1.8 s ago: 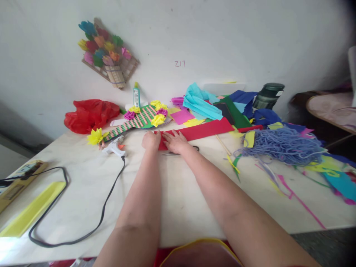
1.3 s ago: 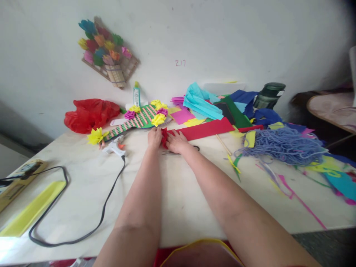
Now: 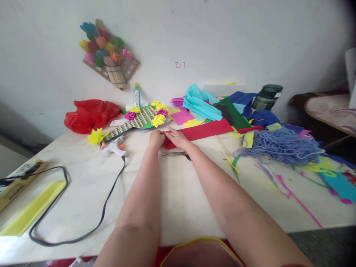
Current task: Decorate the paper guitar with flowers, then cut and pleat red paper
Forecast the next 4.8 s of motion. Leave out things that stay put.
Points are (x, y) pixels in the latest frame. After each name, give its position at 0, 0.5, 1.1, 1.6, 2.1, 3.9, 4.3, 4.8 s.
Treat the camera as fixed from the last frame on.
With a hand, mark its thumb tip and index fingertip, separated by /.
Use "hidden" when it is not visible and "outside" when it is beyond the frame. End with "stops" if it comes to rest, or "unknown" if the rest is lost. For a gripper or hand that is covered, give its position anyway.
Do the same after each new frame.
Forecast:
long red paper strip: (197, 132) (197, 132) (198, 132) (198, 131) (198, 132) (189, 128) stops
left hand: (163, 136)/(165, 135) (162, 133)/(160, 133) (167, 135)/(162, 134) (168, 132)/(167, 132) (171, 129)/(171, 129) (164, 119)/(163, 121) (165, 123)/(165, 125) (165, 124)/(164, 126)
right hand: (166, 133)/(164, 133) (168, 140)/(165, 135) (169, 139)/(166, 134) (169, 137)/(166, 130) (170, 136)/(168, 128) (163, 148)/(162, 142) (194, 143)/(194, 141) (190, 158)/(186, 152)

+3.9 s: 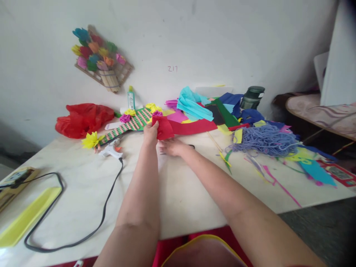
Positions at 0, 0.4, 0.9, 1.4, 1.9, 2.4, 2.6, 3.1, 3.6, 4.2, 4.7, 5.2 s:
black-handled scissors: (178, 152) (178, 152) (179, 155) (175, 157) (172, 160) (187, 146) (185, 138) (190, 141) (180, 136) (180, 135) stops
left hand: (160, 120)/(159, 122) (161, 125)/(161, 126) (161, 125)/(160, 127) (160, 126)/(159, 127) (158, 126)/(158, 127) (156, 127)/(157, 127) (156, 127)/(157, 126) (156, 126)/(157, 125) (159, 126)/(159, 126) stops
right hand: (159, 148)/(158, 143) (189, 142)/(189, 140) (186, 156)/(182, 151) (185, 155)/(181, 152) (181, 161)/(173, 157) (196, 151)/(186, 147) (188, 143)/(184, 141) (187, 138)/(189, 146) (181, 135)/(180, 143) (177, 135)/(179, 142) stops

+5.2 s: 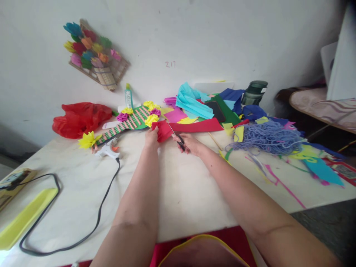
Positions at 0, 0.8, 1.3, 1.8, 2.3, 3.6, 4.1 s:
left hand: (159, 125)/(158, 126) (165, 124)/(161, 126) stops

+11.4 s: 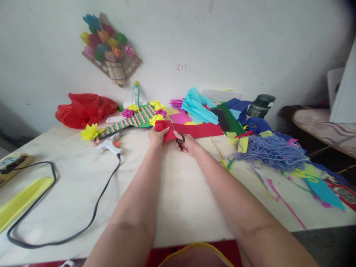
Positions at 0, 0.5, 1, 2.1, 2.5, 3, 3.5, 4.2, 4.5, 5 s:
right hand: (174, 131)/(177, 140) (173, 133)/(176, 140) (172, 132)/(176, 140) (167, 137)/(175, 139) (167, 137)/(174, 134) (174, 130)/(177, 139) (175, 129)/(178, 139) (172, 131)/(178, 139) (174, 130)/(178, 139) (177, 128)/(180, 138)

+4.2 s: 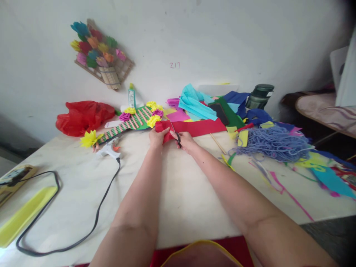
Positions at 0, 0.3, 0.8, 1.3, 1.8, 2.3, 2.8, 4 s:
long red paper strip: (190, 128) (190, 128) (193, 128) (192, 128) (193, 128) (193, 128) (193, 128) (201, 129)
black-handled scissors: (175, 131) (175, 131) (177, 130) (176, 130) (178, 130) (178, 129) (177, 129) (192, 123)
right hand: (169, 131)/(175, 139) (171, 129)/(175, 138) (173, 127)/(178, 137) (171, 129)/(177, 137) (173, 128)/(178, 137) (173, 128)/(178, 137) (172, 129)/(179, 138) (189, 127)/(192, 127)

